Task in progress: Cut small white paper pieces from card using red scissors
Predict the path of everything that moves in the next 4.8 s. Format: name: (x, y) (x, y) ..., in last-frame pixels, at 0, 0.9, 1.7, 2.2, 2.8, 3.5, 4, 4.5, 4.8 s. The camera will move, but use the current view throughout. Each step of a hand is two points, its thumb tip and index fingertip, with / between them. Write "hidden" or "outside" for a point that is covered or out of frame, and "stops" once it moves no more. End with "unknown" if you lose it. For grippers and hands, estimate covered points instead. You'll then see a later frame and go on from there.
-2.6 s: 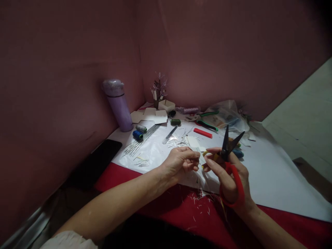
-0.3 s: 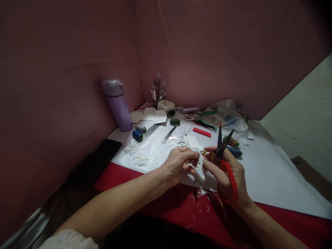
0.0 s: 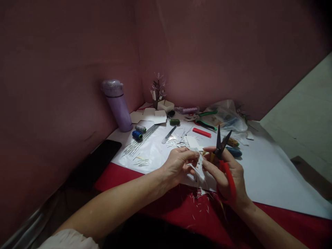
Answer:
red and yellow handled scissors: (220, 160) (221, 160) (221, 160) (223, 160) (223, 161) (222, 161) (222, 160) (222, 158) (209, 165)
small white paper piece: (199, 155) (198, 155) (198, 155) (198, 154) (199, 154) (199, 154) (199, 153) (196, 150) (188, 142)
left hand: (200, 155)/(196, 157) (200, 156)/(196, 158) (201, 155)/(195, 156) (201, 154)/(195, 157) (204, 154)/(196, 158) (204, 154)/(195, 158) (205, 155)/(197, 159) (202, 153)/(195, 156) (193, 143)/(187, 149)
right hand: (203, 159)/(206, 151) (204, 159)/(206, 152) (204, 160)/(206, 153) (206, 157)/(207, 151) (204, 159)/(207, 152) (205, 159)/(207, 152) (205, 159)/(207, 152) (209, 156)/(207, 150) (204, 163)/(195, 159)

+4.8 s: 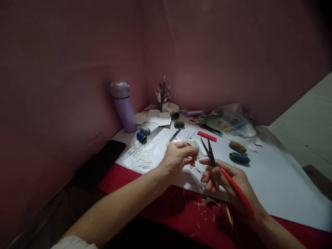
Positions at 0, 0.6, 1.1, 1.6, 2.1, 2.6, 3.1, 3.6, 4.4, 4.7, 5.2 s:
right hand: (212, 168)/(202, 163) (207, 170)/(197, 167) (206, 172)/(198, 167) (206, 172)/(196, 168) (206, 173)/(197, 166) (206, 173)/(197, 165) (206, 173)/(197, 166) (202, 176)/(197, 166) (204, 172)/(198, 175) (205, 173)/(200, 177) (203, 173)/(201, 177)

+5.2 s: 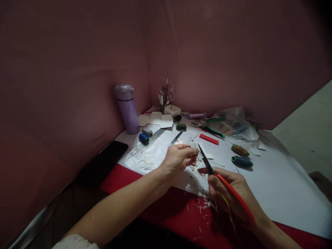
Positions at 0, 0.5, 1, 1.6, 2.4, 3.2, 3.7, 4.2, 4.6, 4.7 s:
red and yellow handled scissors: (215, 178) (214, 177) (213, 177) (213, 177) (214, 176) (231, 166) (237, 167) (239, 167) (241, 165) (242, 163)
small white paper piece: (195, 147) (195, 147) (194, 147) (194, 146) (197, 149) (199, 151) (210, 168) (215, 171) (217, 166) (214, 171)
left hand: (200, 150)/(194, 153) (201, 150)/(194, 153) (201, 151)/(194, 153) (201, 150)/(194, 152) (204, 154)/(196, 156) (205, 154)/(197, 156) (214, 175)/(207, 174) (223, 185)/(214, 175) (225, 173)/(216, 178) (220, 173)/(212, 175)
right hand: (205, 175)/(203, 180) (203, 178)/(196, 172) (202, 178)/(196, 173) (202, 179)/(198, 176) (208, 174)/(200, 177) (219, 160)/(216, 157) (218, 167)/(220, 157) (218, 165)/(224, 157) (223, 161)/(227, 155) (227, 158)/(225, 152)

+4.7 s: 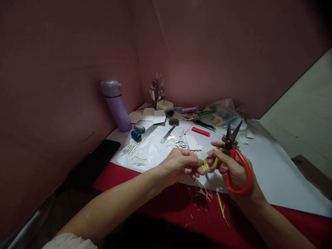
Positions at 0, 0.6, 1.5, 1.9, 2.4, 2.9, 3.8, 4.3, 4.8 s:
left hand: (207, 163)/(200, 166) (207, 167)/(200, 170) (209, 165)/(203, 165) (207, 160)/(202, 162) (208, 156)/(203, 162) (209, 155)/(203, 161) (201, 153)/(198, 159) stops
right hand: (214, 148)/(212, 143) (204, 159)/(207, 148) (207, 155)/(208, 144) (208, 154)/(213, 144) (207, 154)/(215, 147) (207, 155)/(216, 147) (212, 152)/(211, 145) (206, 155)/(212, 145) (205, 155)/(209, 146)

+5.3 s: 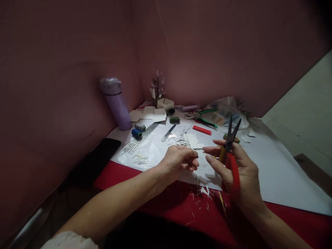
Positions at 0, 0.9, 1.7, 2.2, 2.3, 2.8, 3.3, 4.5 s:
red and yellow handled scissors: (229, 154) (224, 153) (226, 153) (229, 155) (228, 155) (227, 154) (208, 169) (209, 167)
small white paper piece: (198, 154) (201, 155) (201, 152) (202, 151) (202, 151) (195, 147) (180, 135) (187, 138)
left hand: (199, 154)/(198, 158) (206, 155)/(197, 161) (206, 153)/(199, 158) (208, 153)/(203, 159) (208, 154)/(203, 160) (201, 150)/(196, 155) (183, 134)/(180, 140) (193, 139)/(189, 146)
right hand: (207, 155)/(214, 143) (206, 156)/(208, 146) (208, 155)/(210, 147) (208, 154)/(214, 146) (208, 154)/(214, 146) (213, 148)/(212, 146) (199, 166)/(196, 171) (202, 164)/(202, 182)

